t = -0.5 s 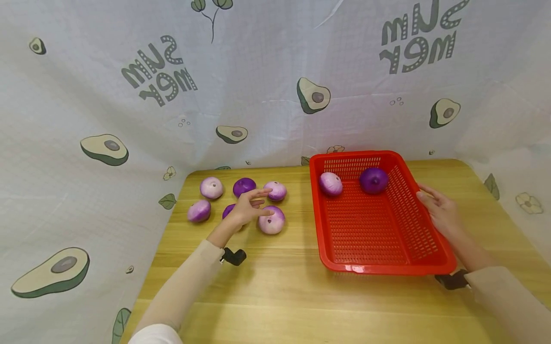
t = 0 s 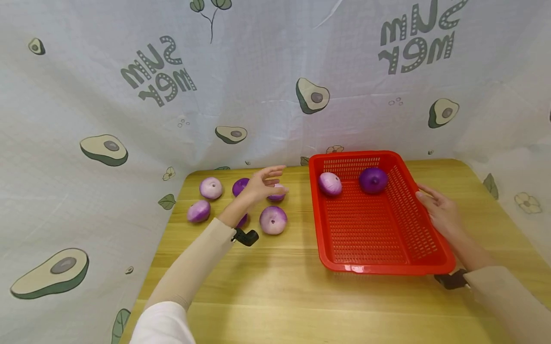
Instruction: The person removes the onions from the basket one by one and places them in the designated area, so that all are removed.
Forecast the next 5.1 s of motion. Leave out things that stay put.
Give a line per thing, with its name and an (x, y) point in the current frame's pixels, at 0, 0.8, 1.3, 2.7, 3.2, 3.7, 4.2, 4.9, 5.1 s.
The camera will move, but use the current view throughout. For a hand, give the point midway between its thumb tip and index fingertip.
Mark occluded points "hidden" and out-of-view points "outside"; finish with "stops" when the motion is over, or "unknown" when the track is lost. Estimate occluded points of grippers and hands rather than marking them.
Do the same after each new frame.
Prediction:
pale purple onion: (330, 183) (330, 183) (330, 183) (330, 183) (337, 185) (340, 187) (342, 185) (355, 180) (358, 180)
left hand: (297, 179) (329, 163) (347, 166) (356, 172) (355, 180) (356, 186) (360, 185) (374, 176) (378, 176)

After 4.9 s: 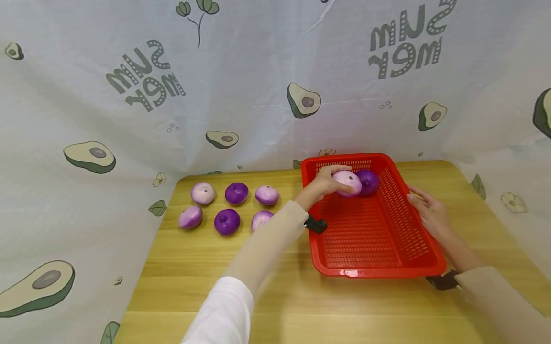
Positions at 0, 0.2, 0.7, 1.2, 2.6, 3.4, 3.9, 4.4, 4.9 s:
pale purple onion: (347, 183) (349, 184) (345, 187) (325, 196) (243, 226) (210, 242) (201, 249) stops
left hand: (365, 180) (369, 180) (364, 184) (343, 192) (256, 222) (221, 238) (212, 245) (211, 247) (215, 249)

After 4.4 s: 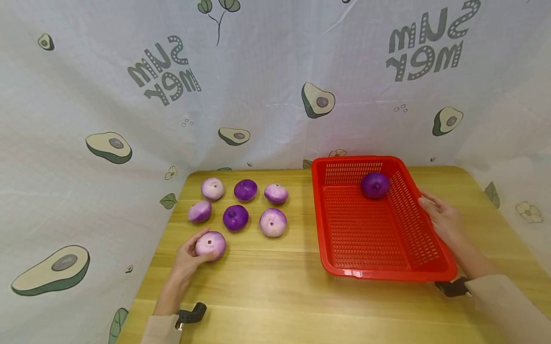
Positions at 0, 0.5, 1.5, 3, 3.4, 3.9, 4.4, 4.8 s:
left hand: (221, 242) (224, 244) (227, 243) (290, 173) (310, 167) (344, 167) (373, 172) (383, 173)

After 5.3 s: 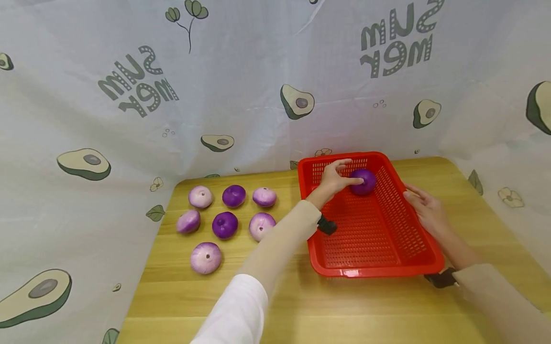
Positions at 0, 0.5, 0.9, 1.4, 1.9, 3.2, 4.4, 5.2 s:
dark purple onion: (362, 182) (362, 182) (362, 182) (362, 182) (362, 184) (369, 170) (315, 187) (267, 217)
left hand: (368, 170) (367, 172) (370, 175) (372, 179) (375, 180) (383, 165) (325, 181) (274, 212)

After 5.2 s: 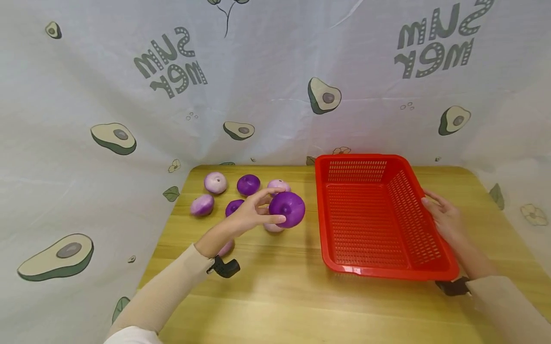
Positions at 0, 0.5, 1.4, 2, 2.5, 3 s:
dark purple onion: (287, 209) (268, 230) (263, 250) (263, 250) (262, 249) (263, 244)
left hand: (294, 205) (276, 227) (272, 247) (273, 247) (270, 244) (267, 240)

